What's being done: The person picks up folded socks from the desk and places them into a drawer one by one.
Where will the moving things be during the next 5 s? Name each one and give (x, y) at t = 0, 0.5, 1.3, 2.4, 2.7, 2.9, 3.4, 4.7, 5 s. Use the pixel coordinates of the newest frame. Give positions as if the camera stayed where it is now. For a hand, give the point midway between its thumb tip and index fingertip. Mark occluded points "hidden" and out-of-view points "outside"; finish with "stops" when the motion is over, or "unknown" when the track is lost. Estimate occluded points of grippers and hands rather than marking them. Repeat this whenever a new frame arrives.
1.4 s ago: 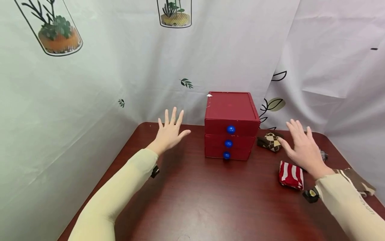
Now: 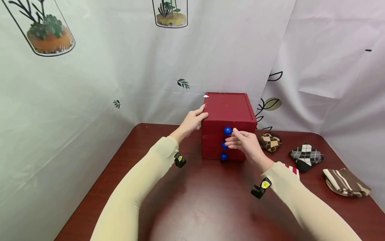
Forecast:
red drawer with blue knob: (229, 128) (228, 128) (229, 134) (231, 153) stops
red and white striped sock: (292, 171) (292, 171) (292, 171) (292, 171) (292, 171) (292, 171) (292, 171) (284, 176) (283, 175)
right hand: (229, 133) (224, 131) (225, 140) (226, 163) (228, 164) (233, 165) (268, 156) (277, 172) (279, 170)

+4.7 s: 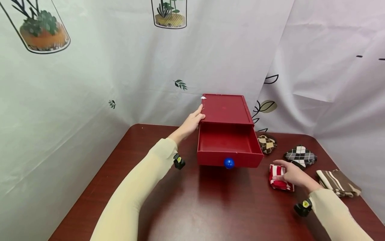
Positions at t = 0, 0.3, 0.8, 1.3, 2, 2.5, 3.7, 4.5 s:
red and white striped sock: (280, 177) (279, 176) (282, 160) (284, 141) (263, 125) (233, 130) (212, 144) (213, 144)
right hand: (273, 173) (275, 171) (281, 152) (286, 132) (266, 115) (234, 118) (211, 142) (231, 126)

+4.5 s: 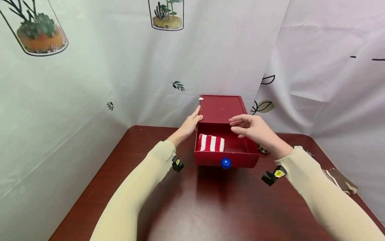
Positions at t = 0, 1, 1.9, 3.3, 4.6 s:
gray and black argyle sock: (302, 151) (302, 151) (302, 151) (293, 157) (291, 149)
right hand: (229, 126) (283, 128) (297, 140) (299, 154) (296, 143)

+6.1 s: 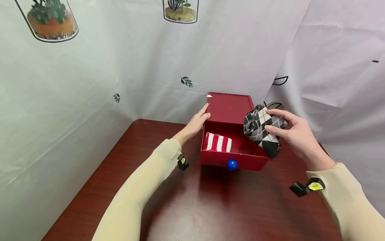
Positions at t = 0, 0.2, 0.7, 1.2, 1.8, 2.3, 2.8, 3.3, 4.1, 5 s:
red drawer with blue knob: (233, 157) (233, 157) (233, 157) (233, 157) (233, 157) (233, 157) (233, 157) (233, 157) (233, 150) (232, 132)
gray and black argyle sock: (264, 129) (258, 130) (249, 131) (244, 139) (240, 142) (244, 141) (244, 141) (244, 141) (244, 141) hidden
right hand: (267, 120) (259, 122) (249, 125) (241, 136) (238, 144) (239, 140) (243, 158) (232, 176) (228, 164) (229, 141)

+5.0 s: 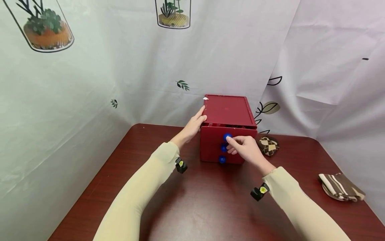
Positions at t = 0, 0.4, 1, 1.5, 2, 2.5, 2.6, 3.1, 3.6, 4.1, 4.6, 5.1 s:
red drawer with blue knob: (223, 147) (223, 147) (223, 147) (224, 147) (225, 151) (226, 159) (226, 160) (227, 165) stops
right hand: (225, 142) (224, 138) (225, 151) (219, 152) (220, 160) (220, 170) (220, 172) (220, 179) (234, 181) (251, 178) (267, 150) (274, 144)

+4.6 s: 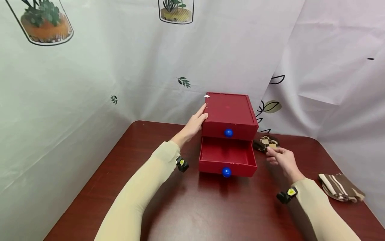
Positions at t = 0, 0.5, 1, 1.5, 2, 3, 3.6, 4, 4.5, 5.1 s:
brown and tan argyle sock: (267, 144) (267, 144) (266, 146) (264, 146) (264, 150) (276, 147) (270, 149) (244, 153) (232, 152) (228, 154)
right hand: (268, 150) (275, 143) (273, 143) (267, 144) (265, 147) (280, 143) (271, 143) (245, 146) (232, 146) (230, 149)

